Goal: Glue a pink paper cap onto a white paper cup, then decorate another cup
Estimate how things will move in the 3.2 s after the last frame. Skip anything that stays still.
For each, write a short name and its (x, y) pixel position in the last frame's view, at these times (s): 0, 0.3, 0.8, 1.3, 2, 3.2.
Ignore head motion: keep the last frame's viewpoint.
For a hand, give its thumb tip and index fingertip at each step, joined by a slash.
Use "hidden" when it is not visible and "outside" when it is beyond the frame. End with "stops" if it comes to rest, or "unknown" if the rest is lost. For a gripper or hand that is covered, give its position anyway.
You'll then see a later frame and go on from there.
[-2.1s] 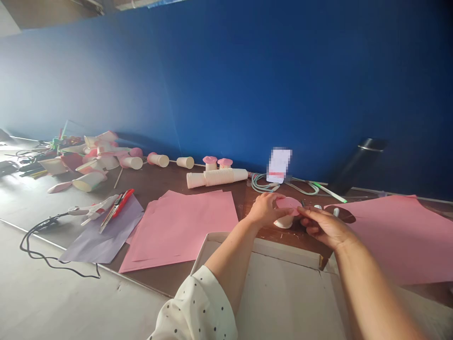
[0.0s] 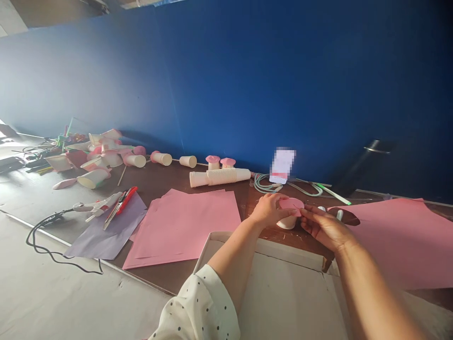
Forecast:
right hand: (297, 211)/(303, 206) (296, 211)/(301, 206) (296, 211)/(301, 207) (303, 201)/(305, 209) (295, 206)/(299, 210) (307, 198)/(305, 201)

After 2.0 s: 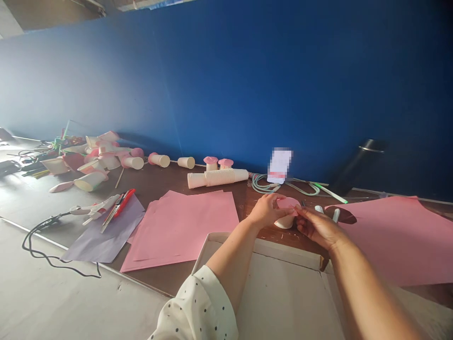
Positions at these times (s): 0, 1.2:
right hand: (292, 206)/(296, 210) (304, 197)/(303, 200)

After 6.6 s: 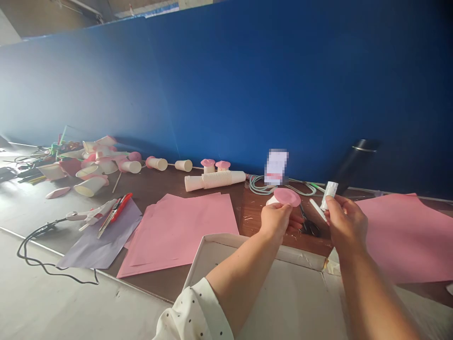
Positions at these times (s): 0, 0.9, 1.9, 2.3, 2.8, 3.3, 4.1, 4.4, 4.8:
pink paper cap: (287, 196) (288, 193) (289, 191) (284, 188) (291, 186) (292, 195) (289, 195) stops
white paper cup: (275, 203) hidden hidden (280, 216) stops
white glue tube: (328, 195) (324, 191) (316, 194) (327, 196) (315, 199) (322, 196) (320, 197) (317, 198) (313, 199)
left hand: (291, 206)/(295, 208) (293, 201)/(296, 204) (298, 197)/(297, 204) (290, 193)/(290, 199) (295, 192)/(292, 200) (292, 201)/(294, 207) (290, 201)/(296, 205) (292, 201)/(296, 206) (296, 201)/(293, 207)
right hand: (325, 197)/(326, 197) (317, 191)/(314, 192) (306, 194)/(309, 192) (313, 197)/(315, 193) (302, 198)/(301, 195) (309, 193)/(311, 188) (306, 196)/(309, 186) (303, 197)/(307, 185) (301, 199)/(302, 188)

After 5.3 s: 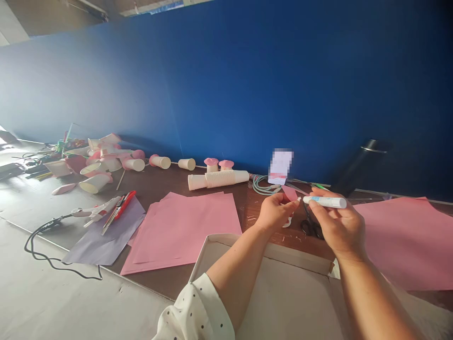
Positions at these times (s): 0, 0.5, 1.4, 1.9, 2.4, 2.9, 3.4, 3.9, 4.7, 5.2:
pink paper cap: (290, 194) (291, 194) (293, 188) (282, 185) (288, 189) (299, 192) (299, 191) (299, 191) (307, 202) (297, 194)
white glue tube: (325, 201) (320, 202) (343, 199) (327, 208) (317, 214) stops
left hand: (300, 201)/(296, 206) (300, 202)/(297, 205) (301, 196)/(296, 203) (290, 190)/(286, 199) (298, 194)/(291, 202) (303, 201)/(297, 208) (308, 201)/(297, 208) (308, 201)/(297, 208) (317, 215)/(302, 216) (301, 196)/(296, 200)
right hand: (310, 200)/(313, 190) (305, 201)/(307, 192) (322, 195)/(326, 187) unknown

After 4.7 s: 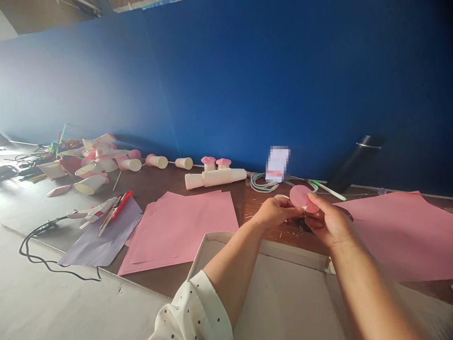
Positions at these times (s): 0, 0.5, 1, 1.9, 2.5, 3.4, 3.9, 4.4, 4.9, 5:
pink paper cap: (304, 198) (294, 190) (288, 192) (290, 193) (287, 193) (290, 194) (289, 187) (294, 192) (302, 198) (300, 198)
left hand: (313, 211)/(299, 212) (297, 193)/(292, 197) (301, 195)/(293, 198) (296, 200)/(291, 201) (298, 195)/(290, 199) (293, 190)/(291, 198) (291, 190)/(285, 198) (296, 193)/(287, 201) (306, 197)/(294, 204) (305, 196)/(293, 204)
right hand: (307, 192)/(311, 200) (304, 199)/(307, 183) (303, 197)/(300, 194) (306, 195)/(303, 193) (299, 199)/(293, 195) (298, 199)/(292, 195) (317, 193)/(316, 188) (300, 197)/(303, 185) (308, 199)/(302, 193) (308, 199)/(303, 190)

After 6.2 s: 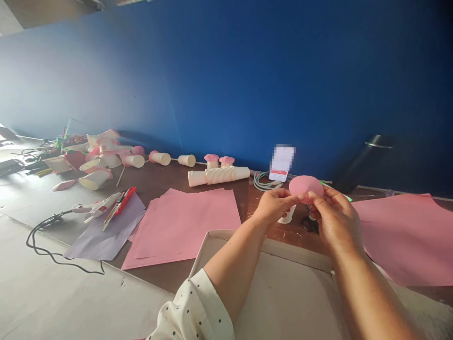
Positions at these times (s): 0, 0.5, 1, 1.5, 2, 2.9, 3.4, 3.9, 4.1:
pink paper cap: (306, 188) (297, 190) (306, 192) (310, 191) (296, 191) (295, 193) (290, 197) (289, 200) (287, 200)
left hand: (313, 192)/(298, 202) (300, 192)/(292, 201) (288, 189)/(290, 197) (289, 190)/(287, 196) (305, 197)/(302, 199) (296, 202)/(294, 199) (275, 188)/(275, 199) (283, 193)/(276, 199) (281, 194)/(274, 198)
right hand: (309, 190)/(314, 185) (309, 189)/(308, 186) (313, 196)/(320, 196) (314, 203)/(319, 198) (305, 194)/(308, 193) (300, 196)/(304, 193) (295, 198)/(297, 195) stops

